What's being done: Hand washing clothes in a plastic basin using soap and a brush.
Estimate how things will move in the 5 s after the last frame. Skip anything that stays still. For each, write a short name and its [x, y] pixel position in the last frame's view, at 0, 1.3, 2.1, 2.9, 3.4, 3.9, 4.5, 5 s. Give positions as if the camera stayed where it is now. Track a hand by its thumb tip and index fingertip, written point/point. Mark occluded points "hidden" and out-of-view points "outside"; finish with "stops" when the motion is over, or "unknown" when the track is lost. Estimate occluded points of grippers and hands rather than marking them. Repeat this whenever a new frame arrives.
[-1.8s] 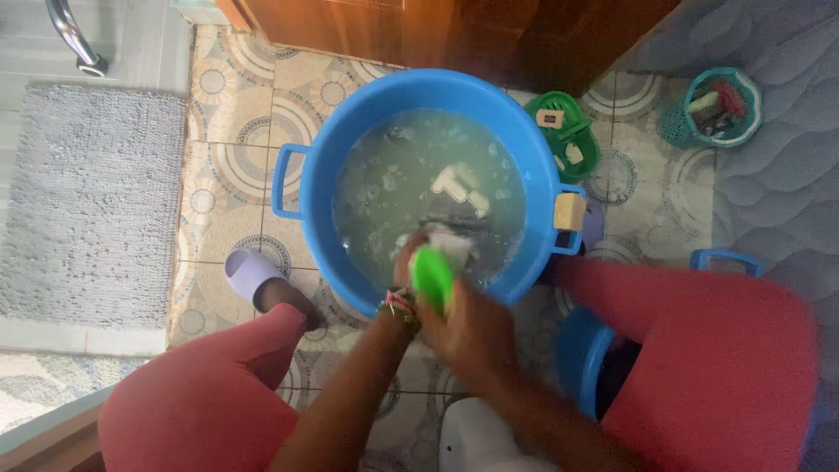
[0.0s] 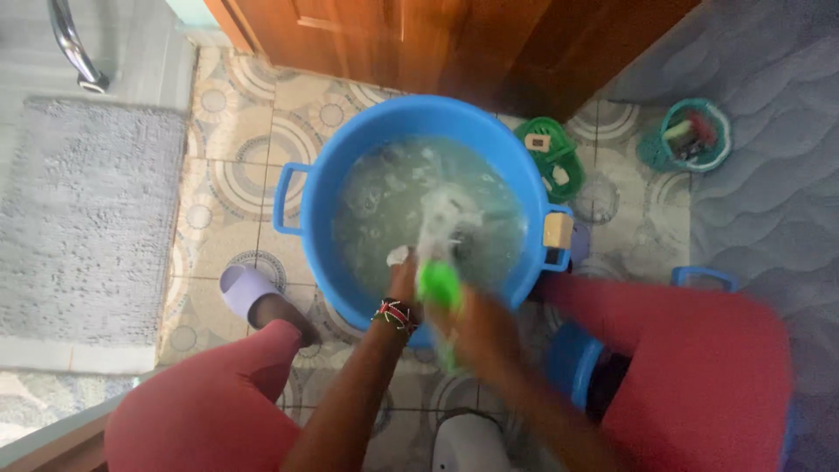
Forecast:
green scrub brush: [440, 295] [480, 216] [428, 264] [428, 275] [419, 247] [426, 242] [435, 235] [454, 210]
grey garment: [443, 239] [430, 242] [439, 236] [434, 229] [410, 236] [421, 241] [425, 255] [427, 257]
left hand: [411, 257]/[426, 262] [402, 225]/[423, 228] [442, 240]/[431, 226] [405, 227]/[415, 219] [398, 243]/[396, 228] [402, 235]/[412, 232] [439, 279]/[422, 241] [440, 288]/[436, 255]
right hand: [429, 290]/[453, 303] [464, 218]/[481, 221] [415, 271]/[441, 279] [412, 276]/[436, 277] [409, 230]/[424, 250] [455, 248]/[461, 243] [417, 253]/[446, 259] [439, 212]/[461, 223]

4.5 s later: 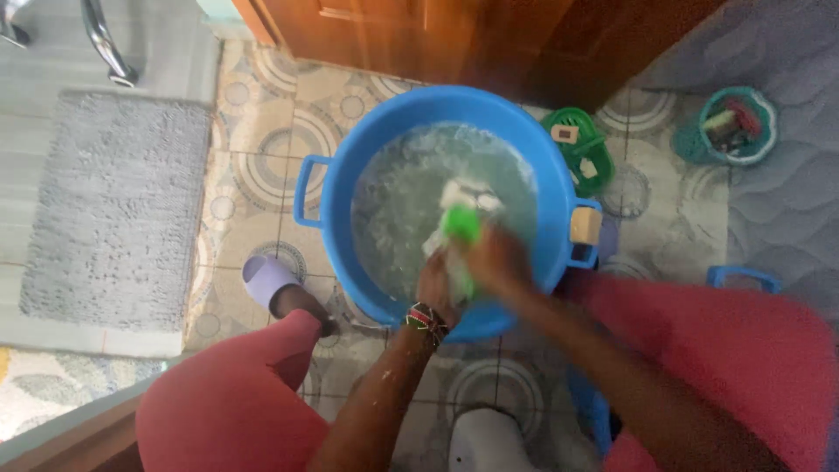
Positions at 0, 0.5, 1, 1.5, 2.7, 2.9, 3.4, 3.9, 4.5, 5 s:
green scrub brush: [461, 236] [480, 211] [477, 230] [497, 234] [454, 284] [479, 245] [504, 204] [496, 258] [469, 299] [494, 266]
grey garment: [450, 256] [451, 258] [440, 265] [479, 265] [442, 265] [465, 284] [452, 264] [460, 251] stops
left hand: [464, 280]/[447, 241] [465, 289]/[461, 255] [422, 255]/[442, 246] [477, 267]/[478, 252] [461, 271]/[461, 266] [462, 273]/[466, 260] [447, 251]/[465, 248] [440, 247]/[456, 244] [465, 246]/[483, 245] [458, 224]/[473, 230]
right hand: [443, 253]/[472, 260] [464, 212]/[486, 223] [472, 240]/[487, 236] [480, 237]/[504, 255] [453, 279]/[479, 288] [466, 255]/[490, 268] [486, 209]/[503, 218] [479, 257]/[500, 265] [461, 285]/[481, 284] [483, 229]/[485, 254]

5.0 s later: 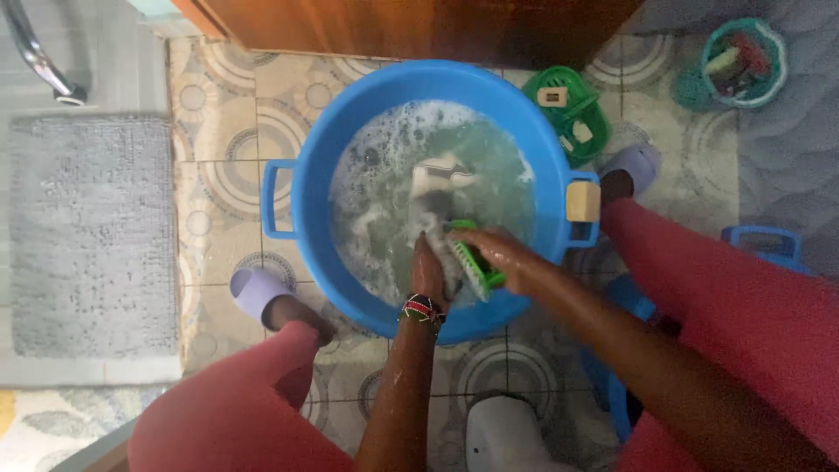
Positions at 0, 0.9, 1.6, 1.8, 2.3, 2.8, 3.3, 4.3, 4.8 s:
green scrub brush: [475, 258] [492, 208] [464, 192] [428, 275] [419, 223] [445, 216] [472, 209] [467, 298] [456, 265]
grey garment: [440, 239] [440, 252] [470, 262] [441, 238] [435, 277] [455, 270] [463, 259] [458, 233] [453, 290]
left hand: [432, 217]/[451, 219] [417, 283]/[413, 284] [469, 271]/[447, 236] [477, 270]/[452, 239] [455, 272]/[421, 234] [421, 271]/[424, 273] [462, 261]/[455, 259] [426, 260]/[439, 263] [469, 298]/[473, 281]
right hand: [458, 221]/[464, 246] [486, 225]/[494, 211] [423, 215]/[455, 231] [403, 274]/[426, 263] [395, 239]/[423, 239] [474, 218]/[480, 213] [433, 225]/[453, 237] [443, 276]/[456, 275] [434, 258]/[458, 264]

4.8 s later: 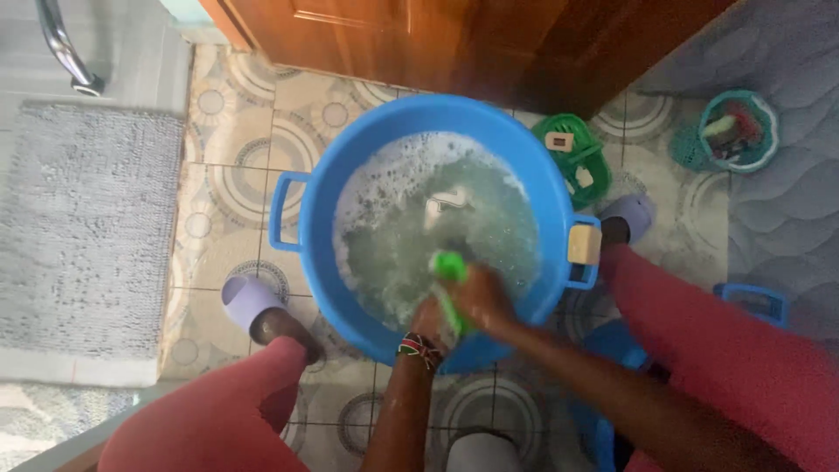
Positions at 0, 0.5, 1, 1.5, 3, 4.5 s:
green scrub brush: [451, 285] [497, 172] stops
grey garment: [448, 308] [463, 281] [427, 270] [425, 264] [491, 299] [419, 289]
beige soap bar: [585, 244] [582, 236] hidden hidden hidden [457, 262]
left hand: [464, 318]/[469, 302] [429, 278]/[435, 297] [424, 278]/[417, 285] [403, 278]/[410, 280] [502, 281]/[482, 256] [509, 346]/[495, 315]
right hand: [436, 275]/[458, 283] [586, 254]/[577, 204] [522, 232]/[510, 219] [454, 251]/[460, 243] [501, 246]/[483, 239] [454, 270]/[457, 256]

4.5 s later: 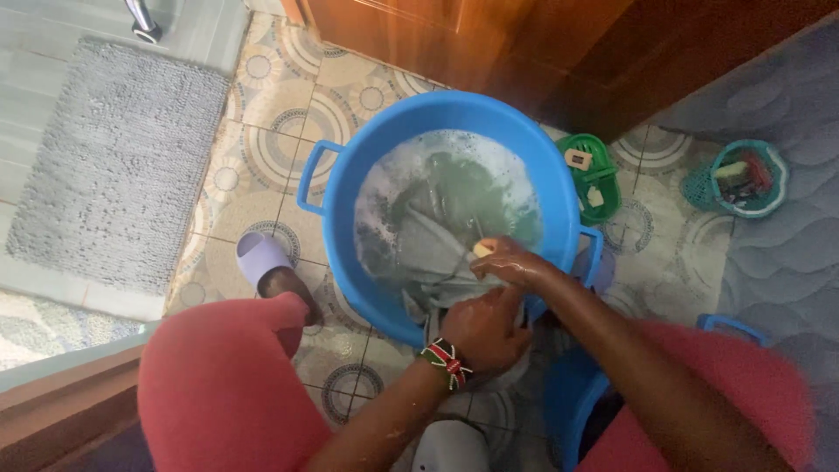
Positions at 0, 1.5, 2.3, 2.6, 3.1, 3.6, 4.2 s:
grey garment: [443, 269] [490, 239] [484, 253] [461, 274] [459, 290] [453, 247] [488, 221]
beige soap bar: [482, 249] [526, 203] [451, 266] [491, 221] [522, 235] [551, 249] [627, 220]
left hand: [522, 325]/[512, 298] [492, 267]/[474, 216] [465, 296]/[451, 252] [422, 248]/[438, 246] [437, 259]/[447, 260] [415, 248]/[405, 224] [372, 239]/[376, 223]
right hand: [475, 260]/[478, 250] [505, 215]/[509, 193] [439, 267]/[449, 247] [486, 216]/[480, 206] [487, 258]/[499, 253] [531, 219]/[533, 225] [607, 187]/[611, 187]

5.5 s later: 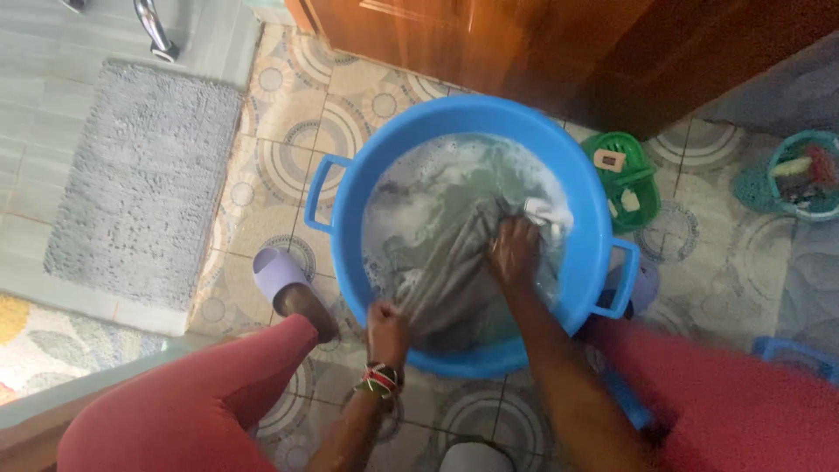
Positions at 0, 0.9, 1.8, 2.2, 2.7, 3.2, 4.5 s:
grey garment: [456, 275] [464, 271] [493, 274] [500, 287] [495, 275] [493, 290] [505, 291]
beige soap bar: hidden [473, 337] [437, 331] [439, 362] [469, 314] [450, 357] [454, 345]
left hand: [398, 314]/[397, 311] [462, 317]/[467, 315] [491, 315]/[486, 294] [451, 295]/[473, 285] [494, 327]/[471, 293] [485, 318]/[490, 297] [494, 295]/[523, 281]
right hand: [499, 237]/[507, 223] [455, 357]/[467, 313] [425, 331]/[439, 303] [420, 367]/[446, 305] [450, 316]/[464, 294] [431, 379]/[432, 348] [446, 348]/[461, 290]

